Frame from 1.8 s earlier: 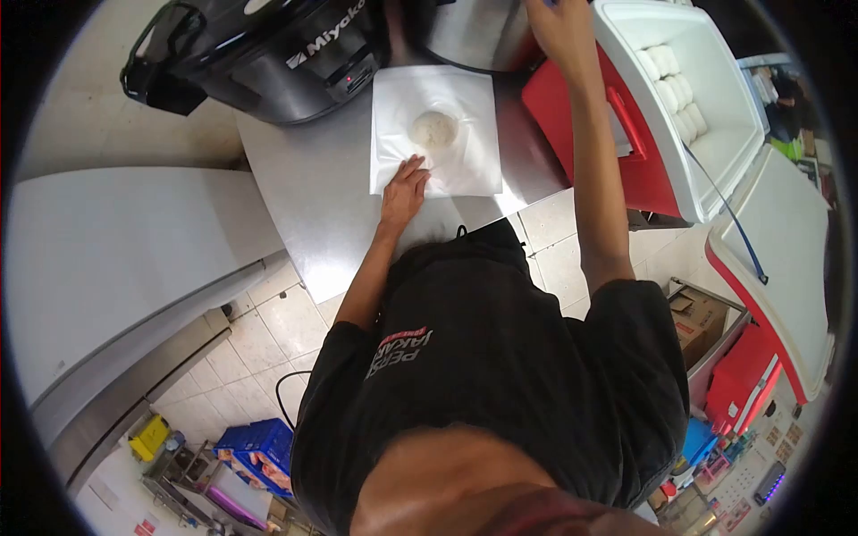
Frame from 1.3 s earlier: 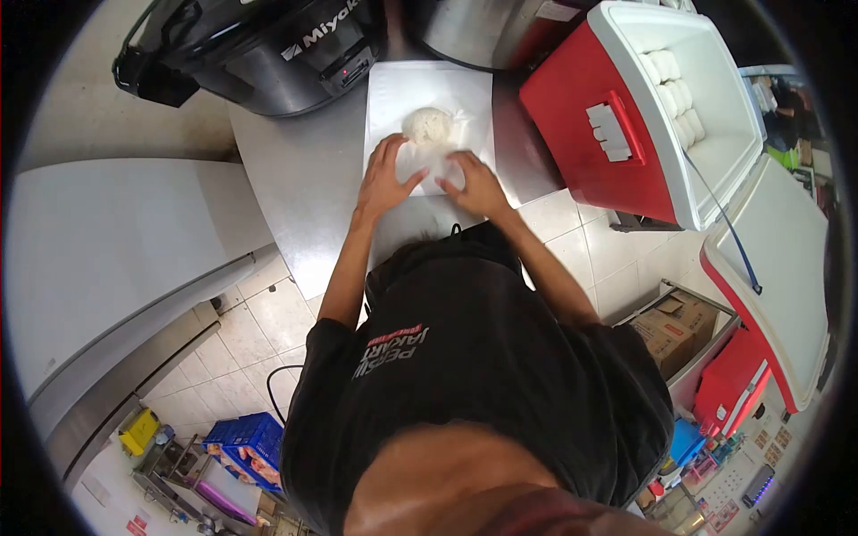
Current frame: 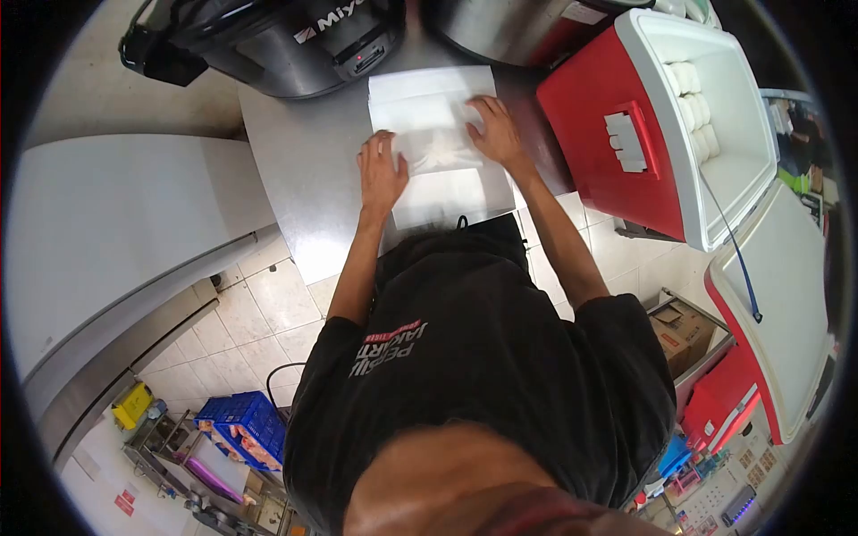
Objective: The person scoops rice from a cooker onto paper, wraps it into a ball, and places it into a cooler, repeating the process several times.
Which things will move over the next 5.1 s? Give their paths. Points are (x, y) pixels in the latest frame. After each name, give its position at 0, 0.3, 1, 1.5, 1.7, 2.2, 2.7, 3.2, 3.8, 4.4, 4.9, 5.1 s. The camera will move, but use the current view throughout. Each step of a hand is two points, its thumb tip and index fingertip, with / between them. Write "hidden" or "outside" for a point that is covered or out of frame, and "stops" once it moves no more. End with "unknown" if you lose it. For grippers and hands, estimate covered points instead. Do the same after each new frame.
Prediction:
rice portion with white paper wrapper: (437, 142) (436, 135) (441, 145) (441, 153) (441, 153) (439, 143) (439, 146) (445, 147) (459, 127) (447, 132) (693, 83) (660, 82)
left hand: (401, 148)/(394, 135) (449, 170)/(454, 147) (412, 119)/(425, 106) (401, 168)/(412, 162) (406, 170)/(415, 162) (418, 141)/(415, 125) (416, 147)/(417, 140) (423, 146)/(420, 136) (446, 140)/(439, 135) (432, 128)/(415, 112) (465, 157)/(463, 140) (460, 152)/(460, 137)
right hand: (467, 118)/(471, 105) (455, 117)/(451, 98) (465, 123)/(458, 108) (481, 158)/(474, 156) (477, 164)/(470, 155) (460, 136)/(451, 107) (465, 149)/(461, 139) (460, 183)/(468, 144) (445, 148)/(459, 124) (444, 155)/(440, 120) (677, 61)/(687, 73) (661, 76)/(658, 89)

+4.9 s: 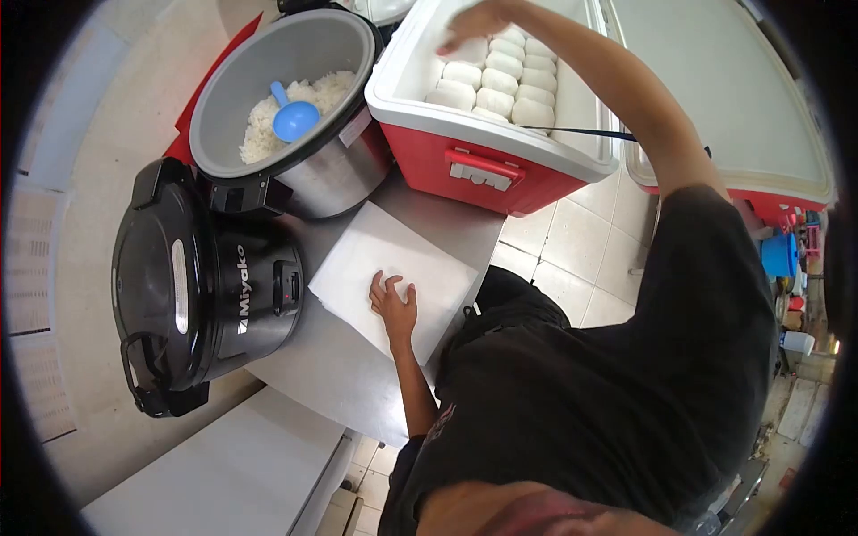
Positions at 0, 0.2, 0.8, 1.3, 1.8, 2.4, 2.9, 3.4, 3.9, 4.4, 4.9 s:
blue plastic rice scoop: (294, 118) (294, 118) (294, 118) (294, 118) (298, 127) (267, 139) (265, 143) (277, 155) (284, 158) (297, 140) (287, 149)
rice portion with white paper wrapper: (466, 51) (454, 79) (447, 77) (447, 77) hidden hidden hidden hidden hidden hidden hidden
left hand: (413, 283)/(400, 275) (407, 284)/(397, 274) (385, 267)/(375, 262) (268, 170)/(259, 174) (274, 175)/(261, 182) stops
right hand: (440, 53)/(460, 42) (451, 72)/(463, 80) (465, 67)/(460, 64) (276, 75)/(270, 80) (304, 102)/(292, 106) (284, 130)/(288, 123) (289, 122)/(305, 119) (299, 143)/(307, 141) (309, 151)/(317, 148) (317, 124)/(321, 120) (317, 131)/(323, 129)

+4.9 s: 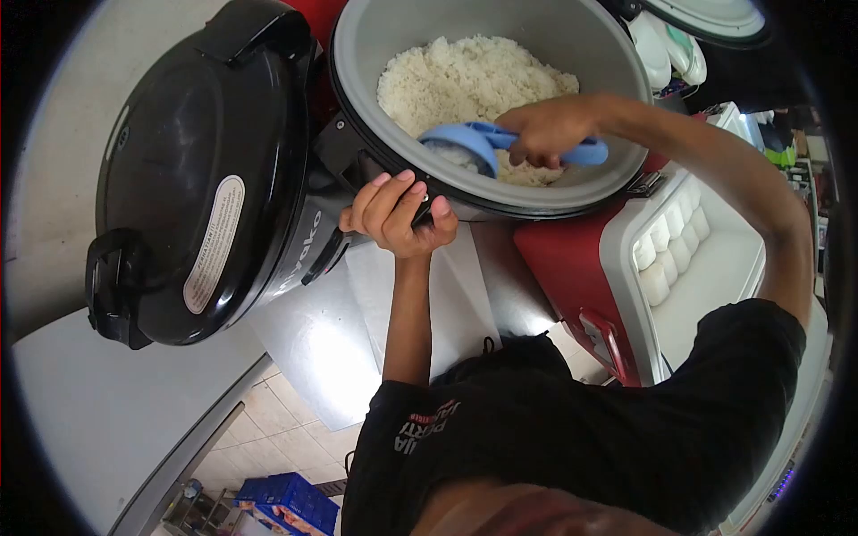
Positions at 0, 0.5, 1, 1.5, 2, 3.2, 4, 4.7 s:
blue plastic rice scoop: (469, 145) (407, 88) (430, 72) (420, 112) (451, 139) (442, 356) (424, 359) hidden
rice portion with white paper wrapper: hidden hidden hidden hidden hidden (434, 336) (422, 325) (422, 324)
left hand: (441, 192)/(418, 186) (443, 189)/(422, 182) (440, 190)/(418, 180) (441, 191)/(420, 184) (440, 189)/(417, 182) (427, 352)/(417, 331) (424, 364)/(417, 356) (420, 353)/(417, 351)
right hand: (516, 157)/(517, 153) (422, 110)/(424, 122) (469, 91)/(472, 88) (451, 127)/(457, 138) (517, 155)/(509, 148) (472, 342)/(465, 358) (452, 341)/(471, 309) (453, 351)/(445, 331)

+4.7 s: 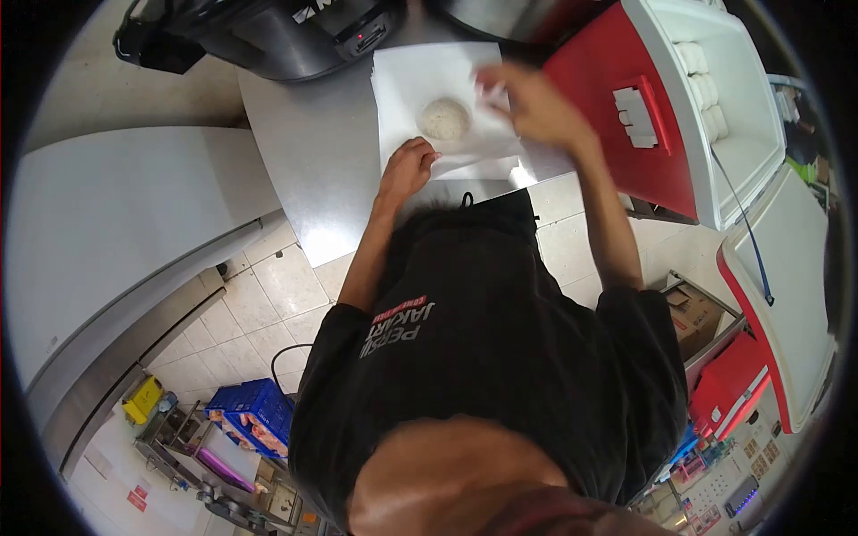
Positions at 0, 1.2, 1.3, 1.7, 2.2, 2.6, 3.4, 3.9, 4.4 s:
rice portion with white paper wrapper: (444, 119) (447, 121) (447, 122) (450, 137) (456, 140) (451, 129) (448, 154) (452, 153) (447, 142)
left hand: (437, 150)/(433, 152) (422, 152)/(429, 147) (419, 155)/(428, 148) (408, 164)/(413, 157) (413, 138)/(407, 131) (461, 155)/(464, 135) (404, 156)/(414, 155) (416, 168)/(422, 161) (421, 139)/(428, 120)
right hand: (485, 97)/(479, 76) (498, 140)/(497, 134) (501, 149)/(497, 146) (497, 156)/(496, 151) (497, 131)/(504, 136) (480, 100)/(488, 83) (491, 162)/(483, 158) (488, 172)/(479, 159) (469, 136)/(466, 117)

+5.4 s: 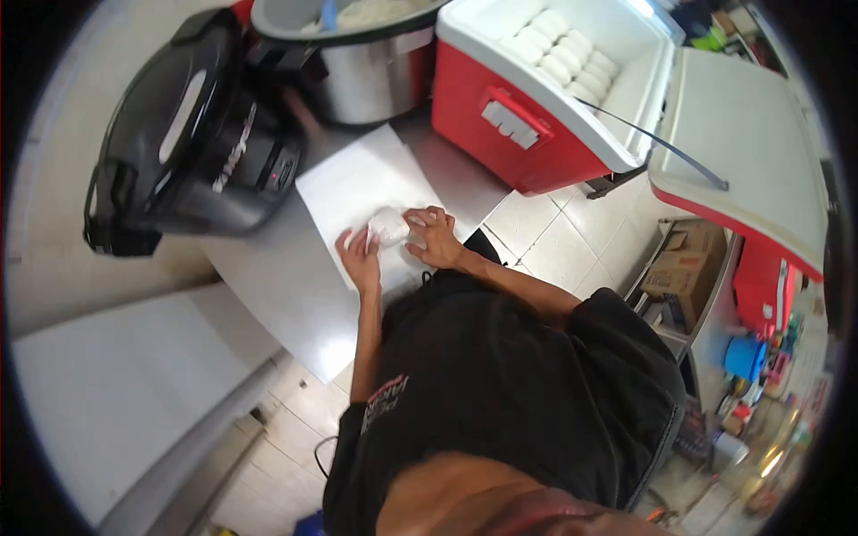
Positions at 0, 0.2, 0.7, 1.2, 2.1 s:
rice portion with white paper wrapper: (387, 226) (388, 221) (389, 198) (389, 214) (537, 37)
left hand: (374, 233)/(363, 225) (377, 224)/(368, 220) (382, 215)/(376, 213) (378, 225)/(369, 222) (407, 219)/(390, 204)
right hand: (411, 247)/(402, 222) (409, 246)/(401, 222) (373, 217)/(386, 192) (377, 234)/(376, 222) (529, 32)/(538, 17)

